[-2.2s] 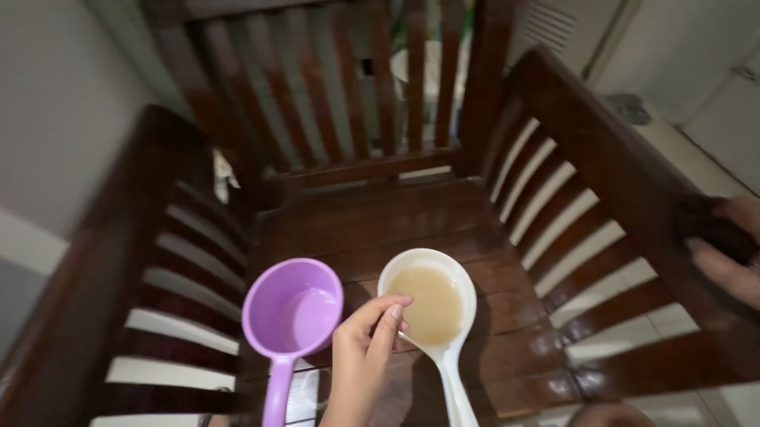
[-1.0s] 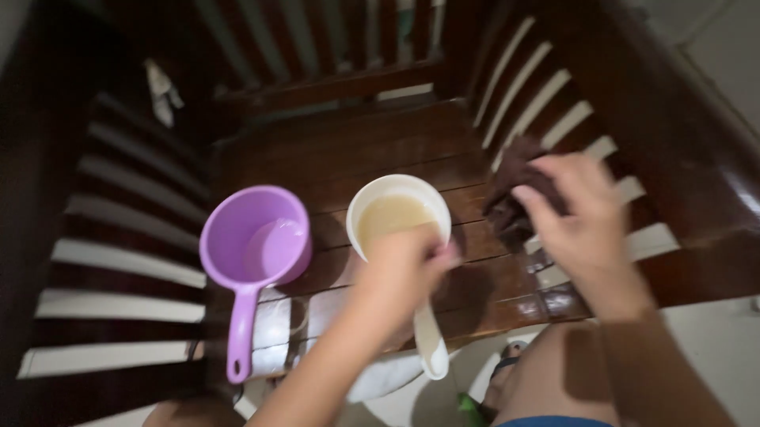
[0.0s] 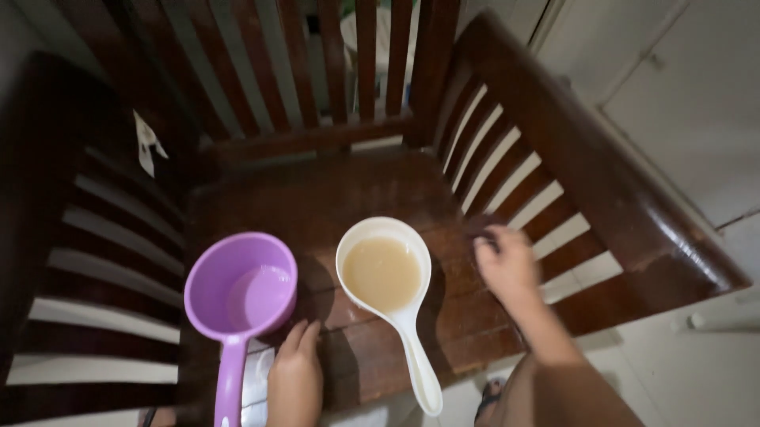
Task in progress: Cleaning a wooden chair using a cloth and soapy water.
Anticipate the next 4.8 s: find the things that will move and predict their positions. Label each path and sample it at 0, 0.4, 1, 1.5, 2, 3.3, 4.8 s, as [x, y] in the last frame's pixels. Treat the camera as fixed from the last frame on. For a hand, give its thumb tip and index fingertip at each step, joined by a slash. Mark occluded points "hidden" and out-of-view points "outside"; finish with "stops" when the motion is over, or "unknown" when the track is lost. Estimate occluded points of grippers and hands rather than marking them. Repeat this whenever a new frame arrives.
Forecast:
dark brown cloth: [481, 232] [626, 166] [480, 91] [284, 227] [287, 233] [431, 175] [536, 83]
purple plastic dipper: [241, 289] [241, 289] [237, 284] [260, 271] [255, 265] [252, 266] [242, 265]
crumpled white wrapper: [147, 142] [147, 142] [147, 142] [147, 142] [147, 142] [147, 142] [119, 162]
left hand: [309, 345]/[313, 324] [101, 333]/[105, 304] [241, 375]/[207, 343] [236, 358]/[217, 322] [230, 354]/[217, 316] [258, 337]/[223, 316] [139, 200]/[126, 205]
right hand: [479, 241]/[486, 229] [589, 203]/[605, 180] [518, 62]/[498, 31] [276, 178]/[264, 177] [270, 277]/[271, 274] [439, 134]/[443, 126] [532, 116]/[571, 69]

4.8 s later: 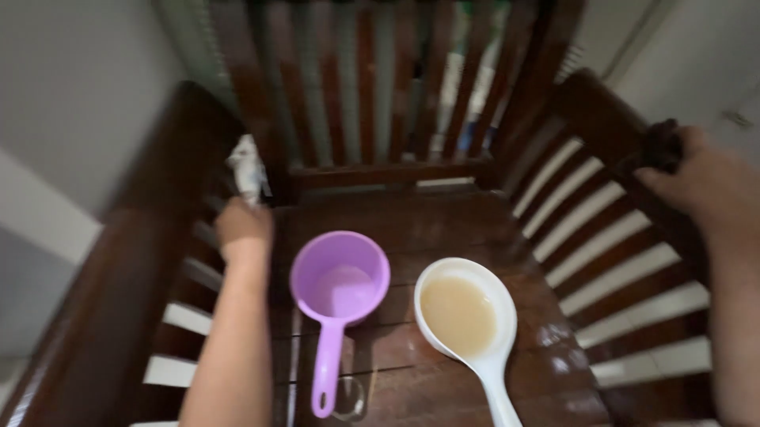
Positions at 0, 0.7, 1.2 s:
dark brown cloth: [659, 147] [591, 97] [668, 155]
crumpled white wrapper: [248, 170] [276, 204] [283, 188]
left hand: [265, 206]/[253, 208] [276, 180]/[237, 164] [265, 181]/[263, 174]
right hand: [650, 178]/[702, 137] [580, 124]/[592, 83] [617, 158]/[640, 133]

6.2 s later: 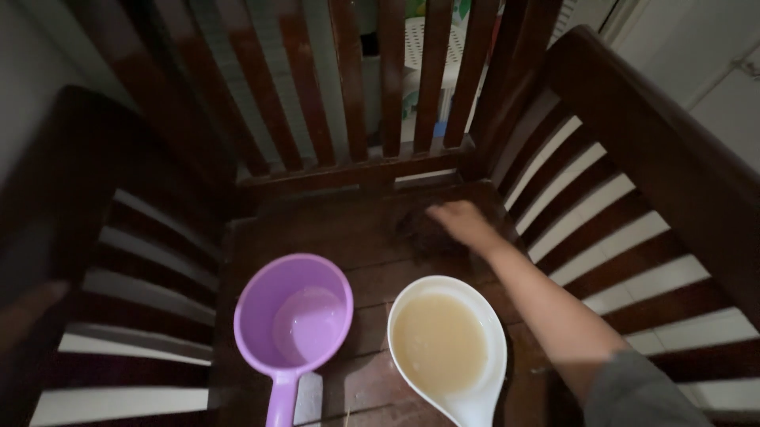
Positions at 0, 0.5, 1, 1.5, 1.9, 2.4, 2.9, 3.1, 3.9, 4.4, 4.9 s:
dark brown cloth: [425, 231] [519, 122] outside outside outside outside [485, 41] outside [491, 65] [483, 38] [432, 42]
right hand: [430, 217]/[431, 214] [573, 90]/[546, 104] outside unknown

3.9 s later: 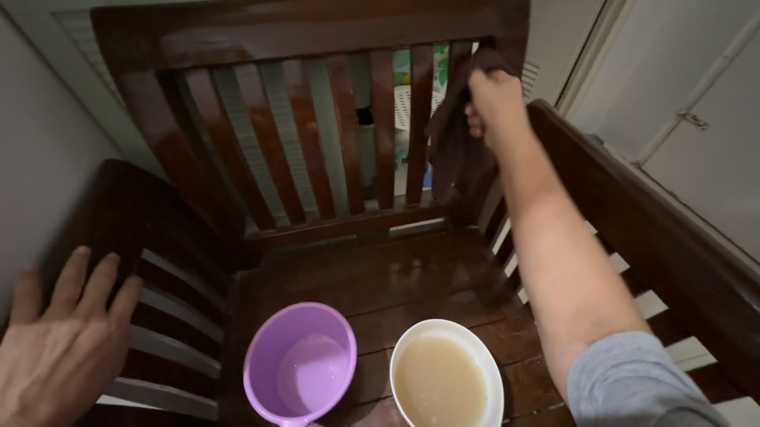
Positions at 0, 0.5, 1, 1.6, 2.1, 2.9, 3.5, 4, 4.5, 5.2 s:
dark brown cloth: [457, 125] [448, 105] [405, 107] [448, 134] [378, 113] [379, 115] [336, 120] [344, 126] [309, 116] [308, 127]
left hand: [108, 329]/[121, 278] [112, 320]/[119, 301] [122, 318]/[135, 290] [108, 329]/[127, 297] [110, 324]/[128, 299] [113, 332]/[126, 306] [113, 332]/[127, 305] [108, 337]/[121, 313] [114, 338]/[132, 304] [114, 328]/[126, 312]
right hand: [476, 69]/[474, 78] [474, 53]/[460, 81] [447, 31]/[435, 35] [455, 108]/[455, 112] [412, 53]/[405, 36] [392, 63]/[388, 54] [332, 93]/[333, 64] [346, 86]/[346, 67] [310, 108]/[313, 72] [306, 90]/[310, 70]

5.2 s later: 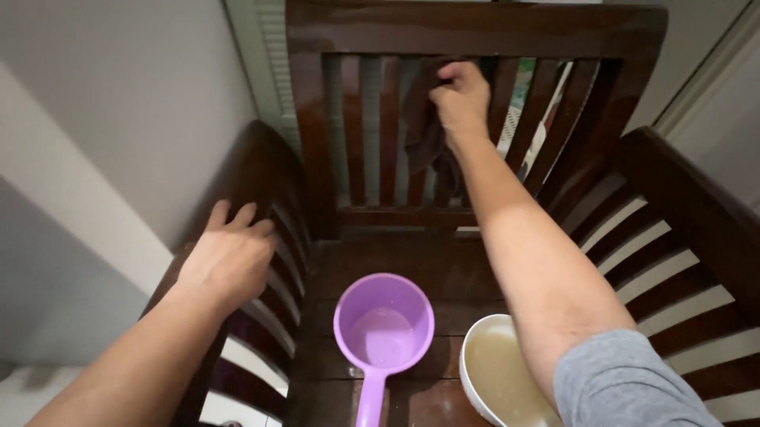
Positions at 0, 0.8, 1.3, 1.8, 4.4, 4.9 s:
dark brown cloth: [425, 125] [423, 151] [399, 131] [394, 129] [395, 133] [355, 94]
left hand: [251, 265]/[258, 254] [245, 262]/[254, 254] [249, 264]/[266, 245] [253, 260]/[260, 252] [368, 68]/[360, 56] [356, 98]/[338, 48]
right hand: [432, 91]/[442, 73] [430, 108]/[428, 117] [396, 54]/[390, 62] [385, 62]/[394, 81] unknown

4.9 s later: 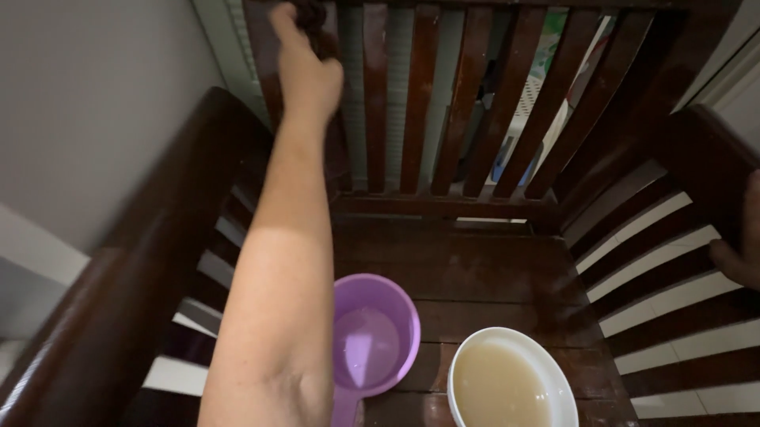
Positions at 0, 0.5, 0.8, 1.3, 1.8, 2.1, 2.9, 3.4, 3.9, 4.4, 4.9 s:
dark brown cloth: [323, 59] [362, 63] [387, 110] [345, 160] [385, 76] [384, 56] [490, 115] [443, 164] [521, 150] [522, 99] [297, 23]
left hand: [325, 64]/outside [356, 71]/[340, 44] [375, 59]/[365, 22] [366, 140]/[376, 104] [437, 68]/[437, 35] [411, 82]/[412, 30] [470, 65]/[466, 16] [440, 139]/[440, 127] [534, 54]/[545, 26] [612, 79]/[650, 48] [332, 66]/[339, 38]

